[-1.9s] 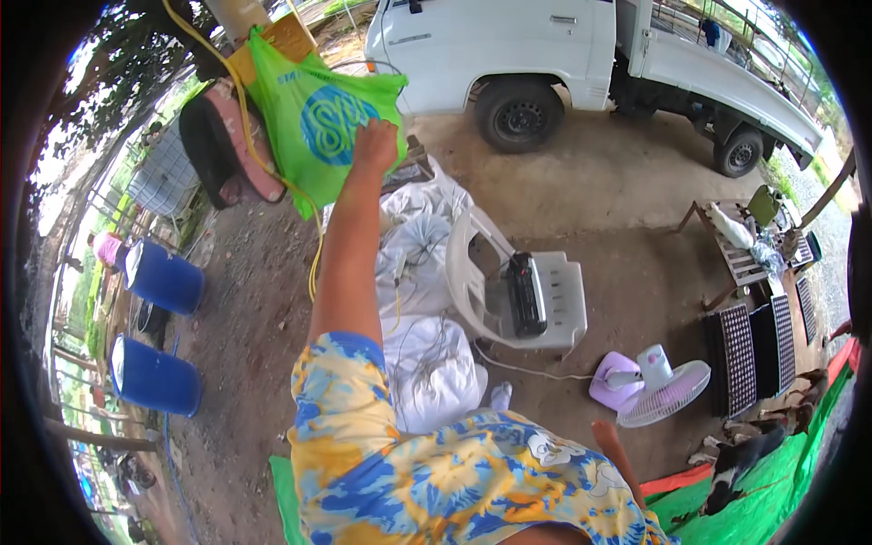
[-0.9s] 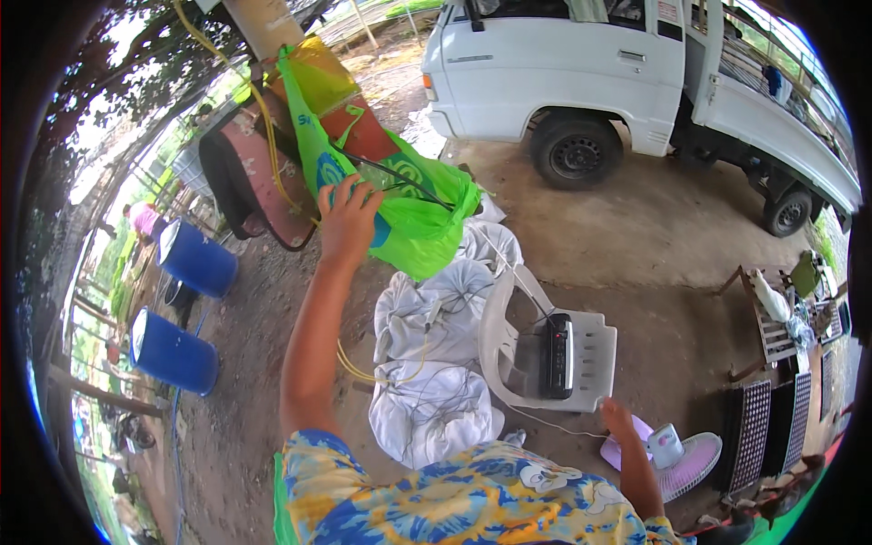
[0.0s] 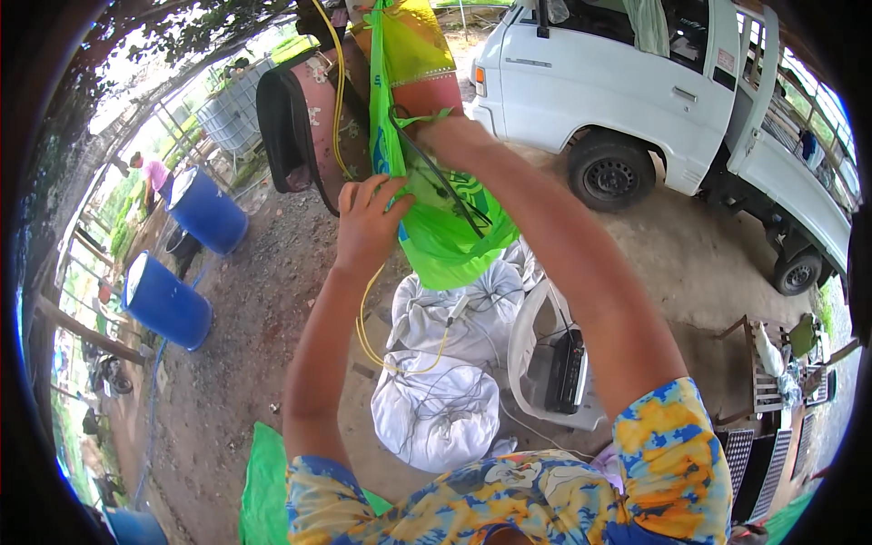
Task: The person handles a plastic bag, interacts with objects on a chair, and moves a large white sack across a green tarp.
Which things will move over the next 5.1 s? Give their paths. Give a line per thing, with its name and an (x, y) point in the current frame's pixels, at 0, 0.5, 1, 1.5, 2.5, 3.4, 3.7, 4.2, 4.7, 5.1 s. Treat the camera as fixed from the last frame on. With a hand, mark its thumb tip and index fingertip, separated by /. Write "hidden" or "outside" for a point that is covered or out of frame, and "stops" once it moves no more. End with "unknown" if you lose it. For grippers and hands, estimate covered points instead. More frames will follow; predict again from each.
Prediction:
green shopping bag with blue logo: (439, 225) (450, 230) (452, 228) (460, 229) (445, 167) hidden hidden (444, 159) stops
clear plastic bag: (429, 177) (457, 144) (459, 157) (474, 158) (664, 210) outside outside outside outside (542, 476)
left hand: (395, 215)/(408, 200) (403, 214)/(416, 200) (407, 216)/(419, 201) (466, 186)/(456, 171) (477, 213)/(478, 188) (562, 527)/(569, 525) outside/(576, 543) outside outside (496, 487)/(514, 483)
right hand: (433, 143)/(428, 142) (480, 105)/(474, 99) (473, 120)/(468, 123) (478, 148)/(466, 135) (753, 229)/(749, 217) outside outside outside outside (569, 514)/(575, 511)

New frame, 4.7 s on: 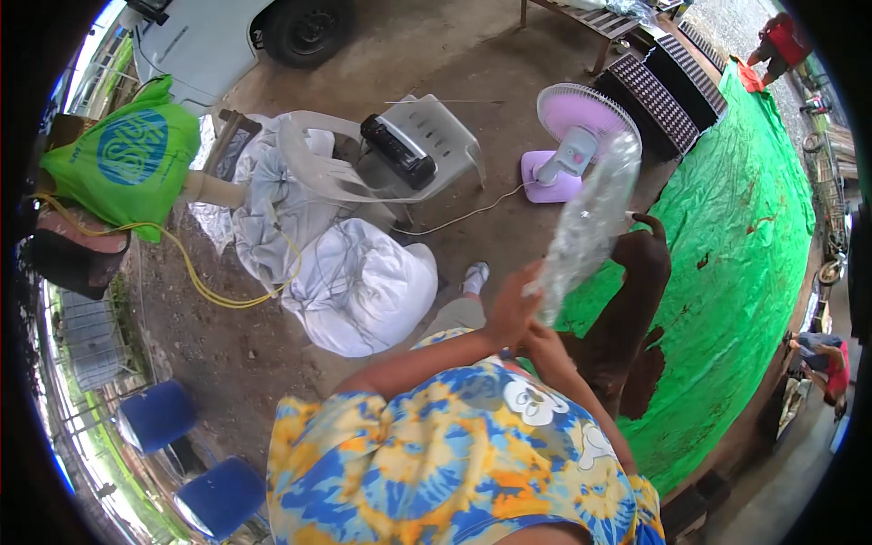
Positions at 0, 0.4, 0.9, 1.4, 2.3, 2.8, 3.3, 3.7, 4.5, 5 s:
clear plastic bag: (589, 225) (458, 222) (436, 309) (438, 284) (425, 295) (426, 291) (425, 291) (425, 291) (424, 283) (420, 290)
telescopic radio antenna: (439, 101) (439, 101) (429, 98) (410, 12) (236, 42) (231, 60) (227, 61) (224, 66) (208, 80) (210, 88)
left hand: (538, 293)/(539, 270) (430, 273)/(439, 254) (438, 356)/(441, 343) (460, 325)/(459, 311) (440, 337)/(437, 326) (438, 333)/(435, 321) unknown
right hand: (519, 330)/(512, 329) (534, 229)/(537, 223) (416, 116)/(410, 112) outside outside/(202, 1) (196, 13)/(193, 15) (192, 14)/(189, 16) (187, 24)/(184, 25) (171, 46)/(171, 47) (173, 72)/(175, 68)

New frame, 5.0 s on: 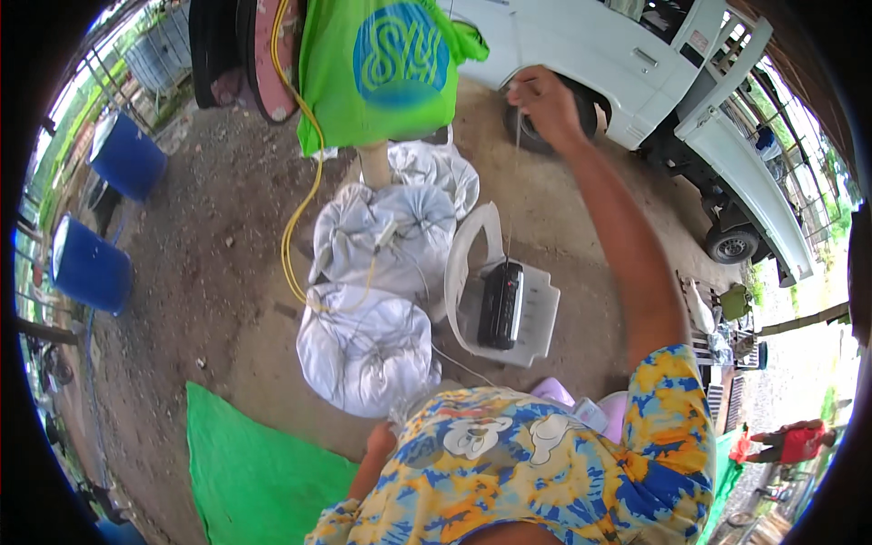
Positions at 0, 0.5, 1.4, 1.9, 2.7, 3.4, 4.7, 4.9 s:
clear plastic bag: (409, 406) (404, 412) (396, 422) (383, 440) stops
telescopic radio antenna: (516, 157) (466, 151) (442, 164) (461, 200) (488, 204) stops
left hand: (390, 435)/(395, 425) (393, 435)/(391, 426) (386, 451)/(387, 441) (369, 475)/(374, 466) stops
right hand: (517, 86)/(518, 80) (435, 80)/(437, 79) (461, 131)/(468, 125) (493, 263)/(493, 255) (500, 251)/(501, 250) stops

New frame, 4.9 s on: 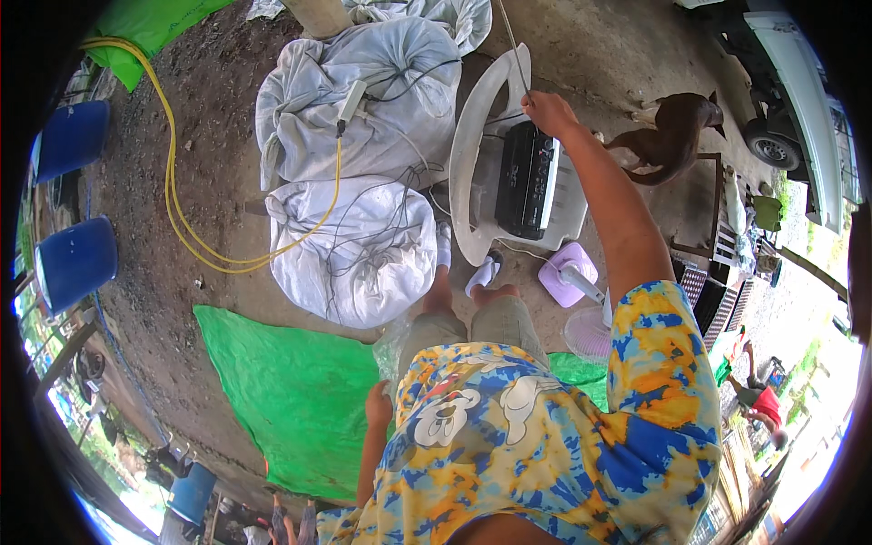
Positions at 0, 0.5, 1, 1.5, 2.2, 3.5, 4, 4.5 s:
clear plastic bag: (391, 349) (393, 350) (379, 352) (353, 357) (308, 451) (204, 385) (225, 364) (238, 351)
telescopic radio antenna: (515, 48) (507, 41) (327, 182) (327, 182) (327, 182) hidden hidden hidden
left hand: (384, 396)/(387, 382) (386, 395)/(389, 380) (386, 355)/(382, 356) (370, 359)/(382, 353) (353, 452)/(338, 445) (233, 381)/(215, 370) (247, 362)/(237, 349) (259, 346)/(254, 333)
right hand: (527, 106)/(528, 103) (528, 119)/(532, 97) (519, 248)/(519, 235) (395, 347)/(386, 337) (312, 400)/(312, 391) (230, 312)/(221, 295) (240, 280)/(238, 263) (291, 237)/(292, 224)

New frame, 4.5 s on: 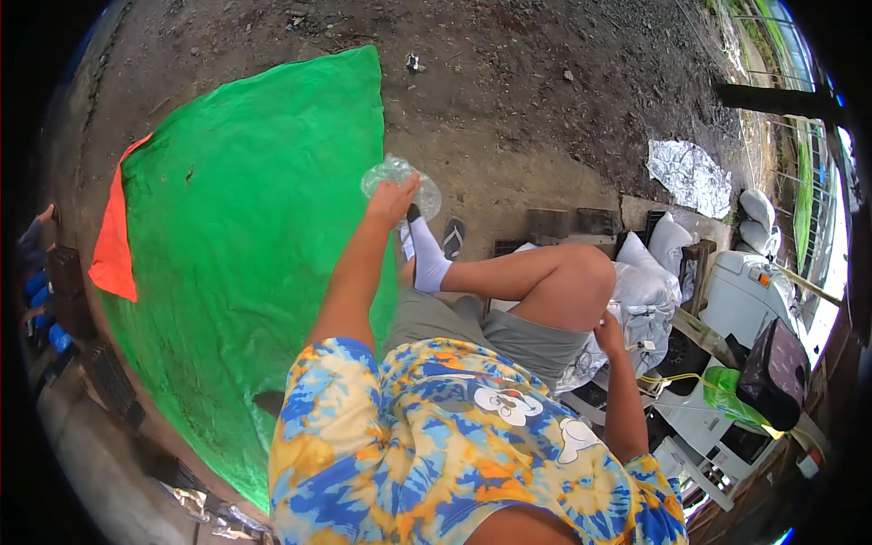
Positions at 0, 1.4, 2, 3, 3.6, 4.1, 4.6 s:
clear plastic bag: (402, 188) (465, 240) stops
left hand: (401, 198)/(417, 182) (360, 293)/(351, 282) (400, 250)/(393, 231) (350, 253)/(345, 241) (341, 267)/(338, 255) (343, 263)/(339, 250) (332, 274)/(327, 260)
right hand: (593, 321)/(598, 309) (569, 295)/(574, 283) (547, 300)/(551, 291) (548, 323)/(550, 319) (532, 317)/(535, 310) (534, 317)/(537, 311) (541, 296)/(546, 287)

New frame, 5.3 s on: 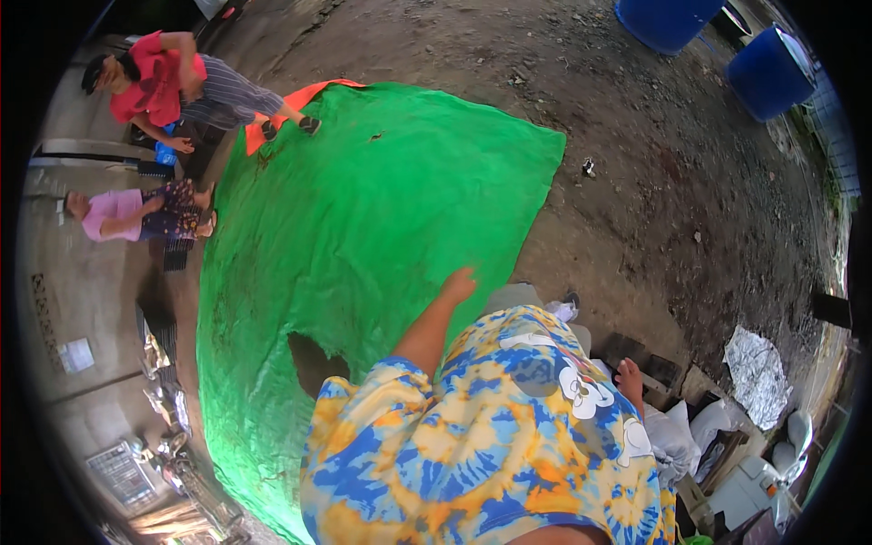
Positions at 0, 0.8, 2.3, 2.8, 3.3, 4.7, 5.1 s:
clear plastic bag: (561, 311) (561, 311) (561, 311) (561, 311) (561, 311) (578, 292) (633, 331)
left hand: (475, 281)/(473, 269) (454, 253)/(461, 245) (480, 259)/(487, 251) (470, 256)/(475, 249) (509, 270)/(513, 260) (564, 323)/(568, 329) (647, 384)/(641, 396)
right hand: (622, 362)/(625, 359) (548, 405)/(552, 406) (555, 422)/(556, 423) (565, 422)/(568, 422) (513, 436)/(517, 438) (545, 332)/(556, 321) (591, 422)/(624, 435)

